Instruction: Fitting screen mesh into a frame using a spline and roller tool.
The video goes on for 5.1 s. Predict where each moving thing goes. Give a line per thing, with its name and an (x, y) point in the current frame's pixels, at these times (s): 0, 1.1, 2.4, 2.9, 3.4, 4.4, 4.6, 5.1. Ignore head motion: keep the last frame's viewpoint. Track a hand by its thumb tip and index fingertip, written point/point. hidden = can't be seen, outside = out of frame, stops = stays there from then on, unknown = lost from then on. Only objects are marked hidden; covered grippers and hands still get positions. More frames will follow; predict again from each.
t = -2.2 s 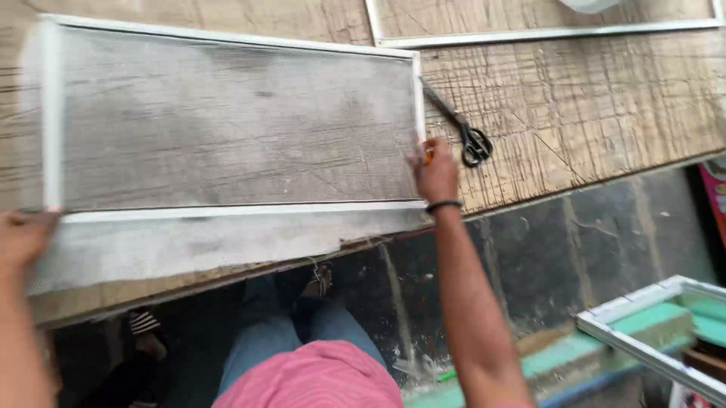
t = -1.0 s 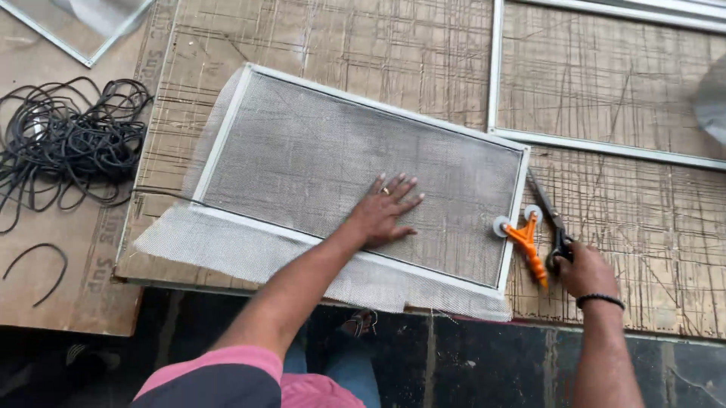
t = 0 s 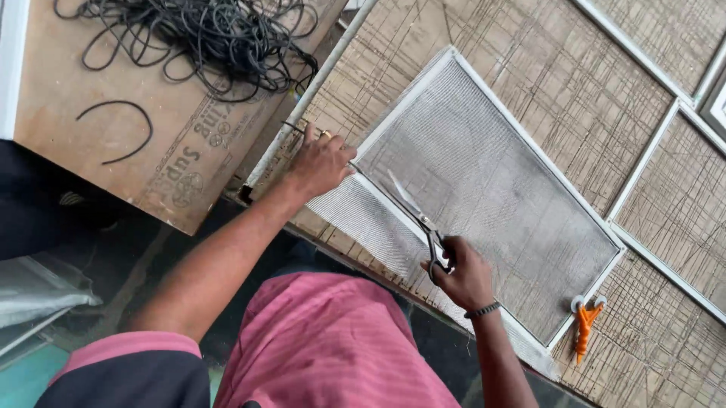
black-handled scissors: (424, 224) (398, 213) hidden hidden hidden hidden hidden hidden
orange two-wheeled spline roller: (585, 321) (585, 321) hidden hidden hidden (347, 222) (351, 223) (337, 213)
tangled black spline cord: (216, 34) (242, 55) (231, 179) stops
left hand: (350, 172)/(349, 158) (339, 165)/(338, 164) (341, 173)/(329, 162) (372, 169)/(341, 159) (326, 188)/(304, 162) (314, 182)/(292, 163) (311, 182)/(289, 165) (308, 182)/(294, 188)
right hand: (426, 262)/(446, 245) (412, 242)/(422, 228) unknown

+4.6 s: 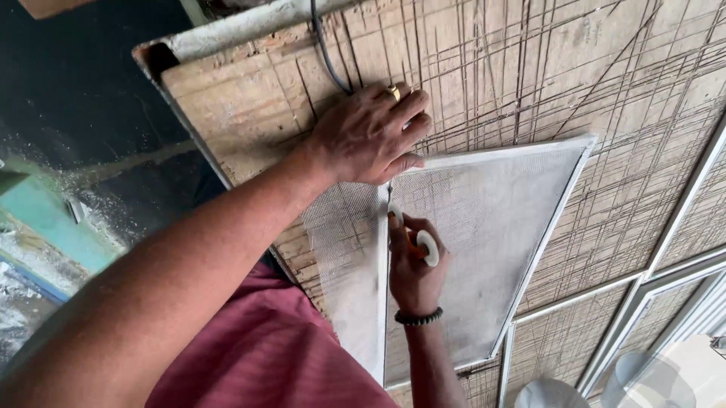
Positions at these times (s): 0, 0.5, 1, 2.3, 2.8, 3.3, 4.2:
white screen frame with mesh: (479, 249) (479, 249) (479, 249) (479, 249) (495, 256) (481, 265) (495, 287)
orange two-wheeled spline roller: (413, 241) (410, 218) (407, 243) (399, 340) outside outside (480, 338)
left hand: (422, 169)/(417, 121) (421, 166)/(397, 153) (421, 161)/(398, 148) unknown
right hand: (395, 219)/(396, 219) (393, 211)/(397, 209) (389, 210)/(393, 208) (392, 317)/(396, 318) (417, 394)/(417, 393) (430, 399)/(434, 393) (452, 331)/(472, 332)

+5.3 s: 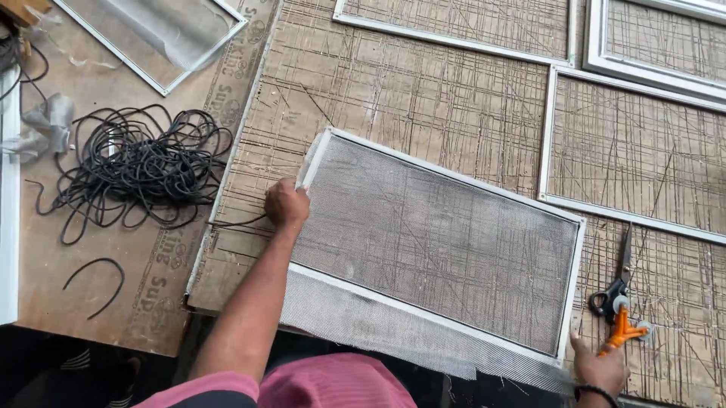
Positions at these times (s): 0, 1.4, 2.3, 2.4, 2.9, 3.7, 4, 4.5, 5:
white screen frame with mesh: (431, 240) (422, 183) stops
orange two-wheeled spline roller: (622, 331) (631, 314) (631, 314) (631, 314) (651, 322) (686, 337) (472, 224) (346, 277) (344, 274)
tangled black spline cord: (142, 168) (142, 168) (142, 198) (152, 196) (165, 191) (183, 186) (171, 227) (233, 253) (242, 258)
left hand: (304, 190)/(295, 194) (253, 225)/(235, 241) (367, 301)/(351, 280) (319, 277)/(316, 278) (228, 320)/(229, 325) (308, 249)/(286, 263) (306, 241)/(289, 253) (300, 248)/(284, 258) (311, 265)/(300, 275)
right hand: (571, 338)/(602, 353) (533, 180)/(546, 175) (374, 262)/(361, 270) (376, 264)/(371, 260) (625, 289)/(653, 291) (674, 334)/(690, 338) (464, 230)/(469, 219) (335, 282)/(346, 261) (336, 278)/(345, 262)

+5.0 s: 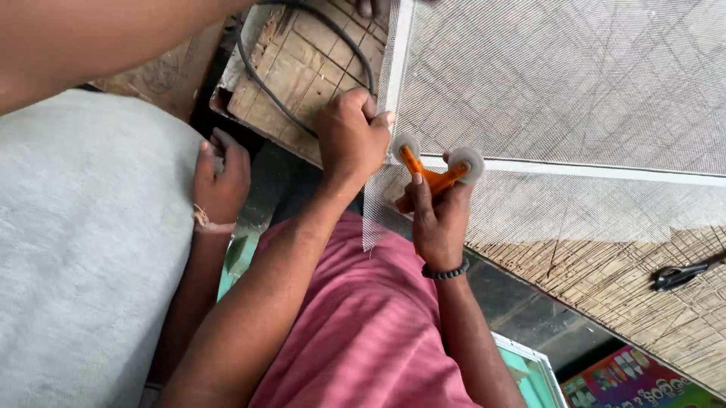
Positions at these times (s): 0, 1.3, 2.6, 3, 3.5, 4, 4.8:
orange two-wheeled spline roller: (436, 184) (431, 166) (431, 155) (412, 143) (397, 151) (405, 153) (405, 148)
tangled black spline cord: (295, 23) (279, 100) (276, 101) (268, 85) (269, 99) stops
left hand: (393, 114)/(370, 122) (387, 108)/(365, 115) (391, 114)/(356, 119) (386, 109)/(354, 112) (389, 104)/(355, 105) (382, 94)/(353, 97) (382, 94)/(353, 90)
right hand: (420, 177)/(444, 157) (416, 167)/(437, 151) (417, 156)/(444, 140) (395, 151)/(421, 129) (387, 154)/(419, 131) (397, 156)/(435, 132) (391, 149)/(435, 127)

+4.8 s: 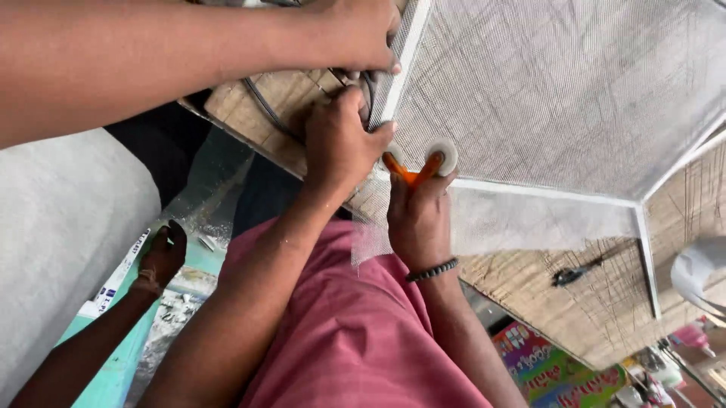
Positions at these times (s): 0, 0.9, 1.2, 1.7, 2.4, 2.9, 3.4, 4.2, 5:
orange two-wheeled spline roller: (414, 179) (429, 166) (411, 175) (422, 154) (431, 124) (432, 98) (453, 42) outside outside
tangled black spline cord: (263, 108) (242, 82) (234, 86) (238, 68) (231, 39) outside outside outside outside
left hand: (395, 119)/(366, 112) (393, 122)/(354, 136) (388, 122)/(355, 127) (386, 100)/(352, 118) (397, 79)/(353, 105) (412, 7)/(384, 8) outside outside outside
right hand: (397, 176)/(443, 160) (410, 168)/(445, 152) (406, 155)/(435, 134) (403, 146)/(427, 133) (406, 119)/(455, 110) (415, 95)/(471, 84) (434, 38)/(506, 18) outside outside

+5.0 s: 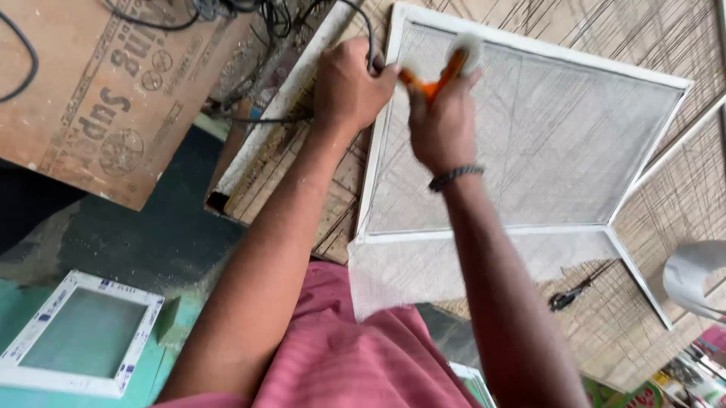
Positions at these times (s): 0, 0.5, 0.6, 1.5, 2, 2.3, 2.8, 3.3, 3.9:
orange two-wheeled spline roller: (433, 88) (489, 225) (479, 260) (439, 309) (496, 379) (526, 399) outside outside outside
tangled black spline cord: (255, 17) (278, 88) (276, 86) (273, 127) (290, 131) (300, 138) (411, 173) outside (606, 387)
left hand: (398, 66)/(378, 80) (411, 95)/(383, 88) (409, 103)/(385, 78) (396, 125)/(386, 120) (405, 132)/(394, 115) (418, 147)/(396, 138) (373, 257)/(357, 248) outside (482, 400)/(451, 364)
right hand: (416, 94)/(465, 75) (404, 171)/(449, 154) (400, 196)/(443, 174) (388, 260)/(423, 245) (397, 251)/(437, 231) (403, 255)/(438, 235) (545, 319)/(546, 312) (531, 312)/(536, 321) outside/(606, 405)

